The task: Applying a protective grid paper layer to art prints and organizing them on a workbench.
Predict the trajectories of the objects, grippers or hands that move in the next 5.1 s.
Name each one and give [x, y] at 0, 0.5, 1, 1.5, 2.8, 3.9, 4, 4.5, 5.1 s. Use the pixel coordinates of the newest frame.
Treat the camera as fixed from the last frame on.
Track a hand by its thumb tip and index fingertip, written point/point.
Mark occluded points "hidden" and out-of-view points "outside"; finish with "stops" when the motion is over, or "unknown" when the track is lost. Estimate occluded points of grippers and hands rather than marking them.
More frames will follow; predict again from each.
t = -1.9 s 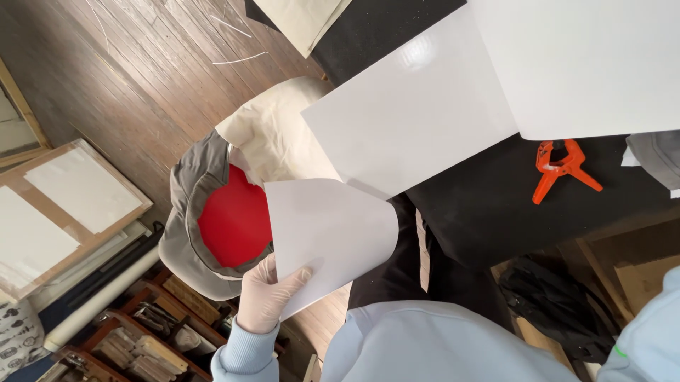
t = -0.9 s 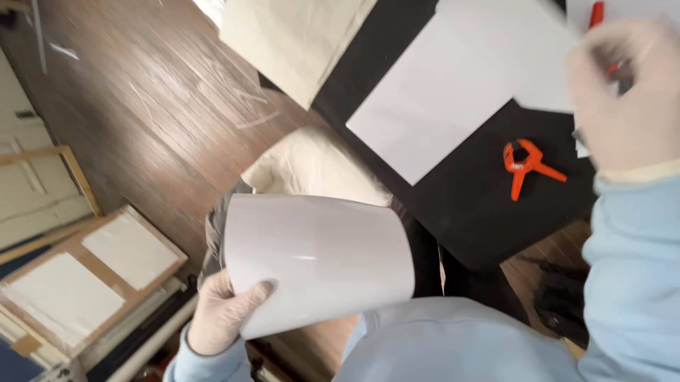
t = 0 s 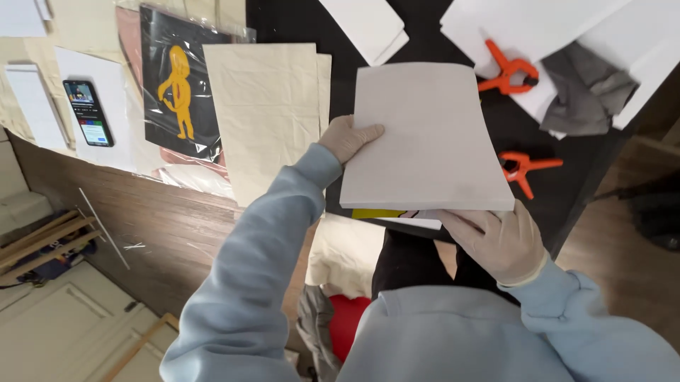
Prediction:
glossy white sheet: [423, 138] [418, 154] [424, 152] [432, 158] [409, 158] [399, 158] [390, 163] [397, 164] [387, 173]
gray wiping cloth: [584, 90] [584, 90] [584, 90] [584, 90] [551, 72] [482, 91] [439, 100] [423, 119] [392, 107]
left hand: [382, 126]/[380, 127] [385, 145]/[369, 134] [303, 172]/[315, 199] [412, 218]/[420, 227] [392, 221]/[403, 229] [385, 220]/[393, 220] [385, 220]/[393, 220] [387, 219]/[396, 224] [382, 222]/[391, 231]
right hand: [457, 211]/[443, 203] [442, 211]/[447, 210] [448, 221]/[443, 211] [454, 238]/[442, 225] [540, 93]/[528, 66] [471, 98]/[444, 86] [442, 109]/[415, 102] [429, 132]/[403, 129] [398, 128]/[369, 124]

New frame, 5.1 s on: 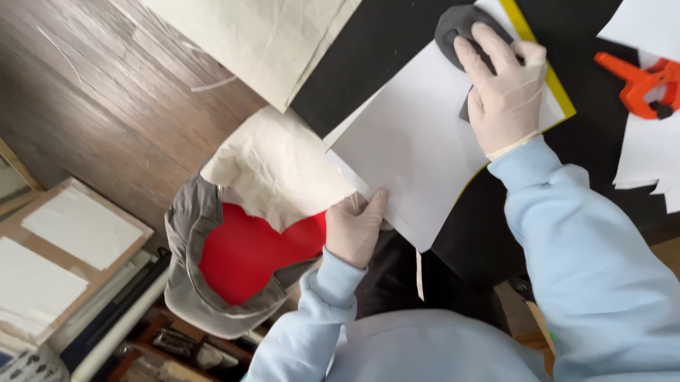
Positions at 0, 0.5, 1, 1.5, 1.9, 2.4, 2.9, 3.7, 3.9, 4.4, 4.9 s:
glossy white sheet: [430, 133] [456, 105] [436, 126] [438, 119] [435, 126] [430, 129] [424, 132] [427, 130] [428, 127] stops
gray wiping cloth: [467, 45] [425, 102] [486, 98] [485, 204] [504, 210] [514, 204] [541, 102] [527, 144] [529, 141] [426, 116] [419, 125]
left hand: [384, 191]/[385, 207] [381, 188]/[384, 204] [378, 188]/[383, 199] [375, 187]/[379, 202] [373, 188]/[377, 202] [369, 188]/[373, 202] [366, 190]/[372, 197] [365, 189]/[370, 199] [365, 187]/[370, 197] [359, 188]/[362, 189] [367, 183]/[361, 190]
right hand: [488, 82]/[459, 48] [435, 127]/[407, 106] [494, 121]/[480, 100] [487, 182]/[474, 144] [508, 188]/[517, 120] [513, 172]/[512, 130] [498, 84]/[509, 59] [514, 105]/[483, 33] [522, 96]/[501, 45] [453, 115]/[441, 103] [467, 131]/[447, 108]

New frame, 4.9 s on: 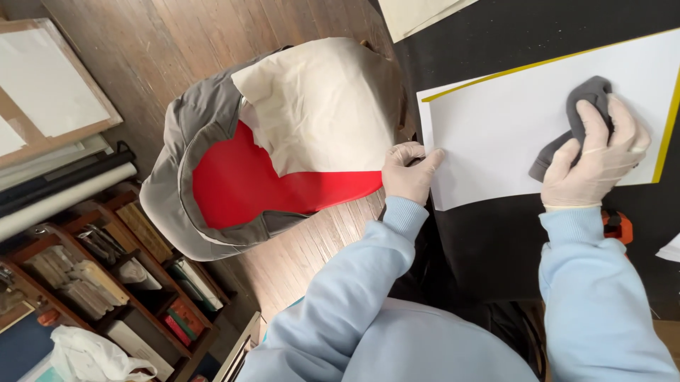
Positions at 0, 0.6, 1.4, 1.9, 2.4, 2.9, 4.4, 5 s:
glossy white sheet: [542, 122] [551, 112] [553, 110] [555, 116] [544, 119] [554, 118] [562, 104] [640, 202]
gray wiping cloth: [579, 117] [531, 108] [499, 119] [493, 162] [564, 123] [484, 179] [508, 181] [630, 329]
left hand: [441, 153]/[428, 158] [440, 147]/[431, 150] [438, 140]/[427, 142] [441, 138]/[429, 139] [442, 137]/[429, 139] [441, 133]/[419, 130] [435, 141]/[423, 138] [509, 208]/[506, 184]
right hand: [579, 149]/[580, 115] [528, 125]/[524, 95] [529, 129]/[515, 104] [490, 173]/[476, 151] [558, 137]/[556, 110] [460, 182]/[450, 168] [513, 195]/[492, 186] outside/[654, 265]

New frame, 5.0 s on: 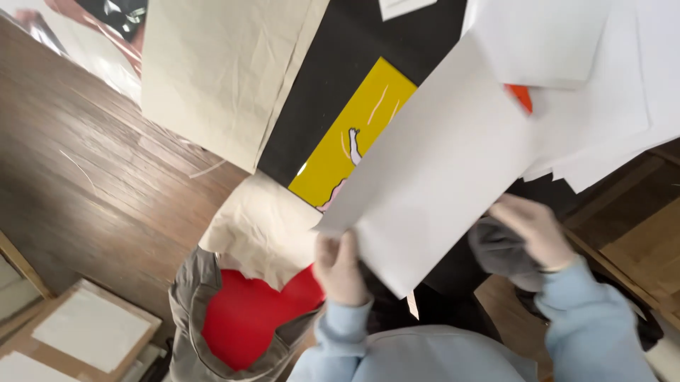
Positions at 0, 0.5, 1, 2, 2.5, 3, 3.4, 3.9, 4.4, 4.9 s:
glossy white sheet: [430, 170] [524, 20] [524, 20] [524, 20] hidden hidden hidden hidden hidden hidden
gray wiping cloth: [501, 253] [597, 107] [587, 132] [390, 185] [445, 160] [471, 149] [466, 124] [373, 104] [407, 79] [364, 89]
folded beige paper: [223, 74] [223, 74] [229, 52] [94, 51] [215, 84] [355, 95] [351, 89] [360, 69] stops
left hand: [349, 231]/[341, 217] [490, 83]/[468, 65] [182, 123]/[161, 135] [58, 134]/[36, 111] [120, 154]/[133, 136] [280, 174]/[277, 169] [331, 170]/[296, 142] [363, 170]/[343, 131] [360, 152]/[333, 116] [358, 154]/[332, 119]
right hand: [502, 204]/[484, 198] [571, 63]/[566, 71] [541, 168]/[533, 158] [388, 150]/[397, 119] [442, 122]/[449, 96] [485, 149]/[490, 99] [468, 130]/[466, 107] [377, 121]/[358, 96] [383, 96]/[375, 69] [342, 107]/[330, 92]

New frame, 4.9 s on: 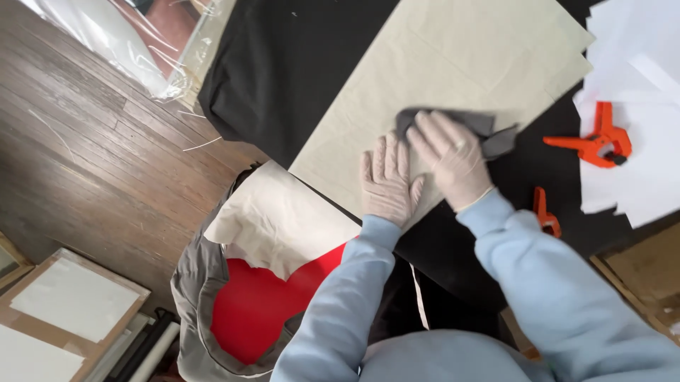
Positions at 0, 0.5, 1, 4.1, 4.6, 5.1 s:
gray wiping cloth: [457, 127] [442, 101] [436, 104] [446, 223] [445, 173] [539, 88]
left hand: [425, 181]/[402, 142] [428, 179]/[407, 140] [430, 179]/[409, 140] [495, 76]/[488, 56] [394, 133]/[388, 95] [420, 154]/[381, 97]
right hand: [429, 142]/[417, 124] [419, 125]/[398, 110] [411, 126]/[393, 114] [426, 258]/[405, 249] [417, 187]/[407, 163] [523, 87]/[530, 51]

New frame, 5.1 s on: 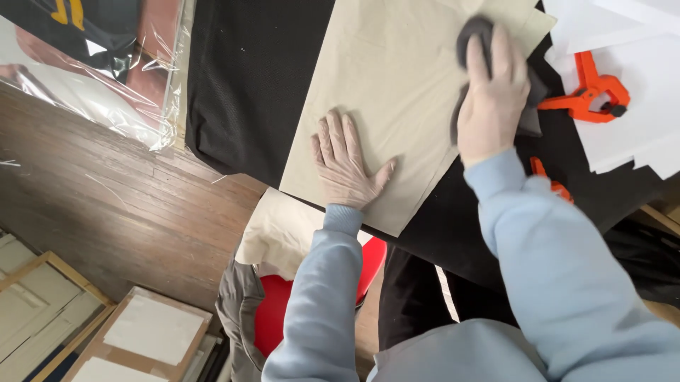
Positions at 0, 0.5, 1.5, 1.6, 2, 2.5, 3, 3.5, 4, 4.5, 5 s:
gray wiping cloth: [491, 74] [443, 41] [324, 71] [334, 79] [285, 128] [277, 154] [424, 83] [384, 167] [428, 180] [619, 217] [601, 163]
folded beige paper: [404, 101] [404, 101] [404, 101] [404, 101] [404, 101] [404, 101] [404, 101] [404, 101] [404, 101] [383, 85] [244, 70]
left hand: [395, 160]/[342, 115] [397, 163]/[341, 116] [420, 198]/[406, 150] [423, 201]/[405, 151] [429, 198]/[414, 153] [430, 191]/[424, 172] [387, 52]/[426, 21] [417, 61]/[440, 22] [411, 54]/[433, 18] [325, 127]/[271, 96] [165, 111]/[160, 96]
right hand: [475, 77]/[471, 40] [411, 45]/[389, 23] [314, 101]/[292, 102] [333, 118]/[312, 119] [299, 164]/[270, 171] [288, 197]/[266, 199] [373, 135]/[350, 109] [362, 210]/[333, 201] [406, 209]/[385, 198] [643, 215]/[663, 181] [534, 207]/[543, 183]

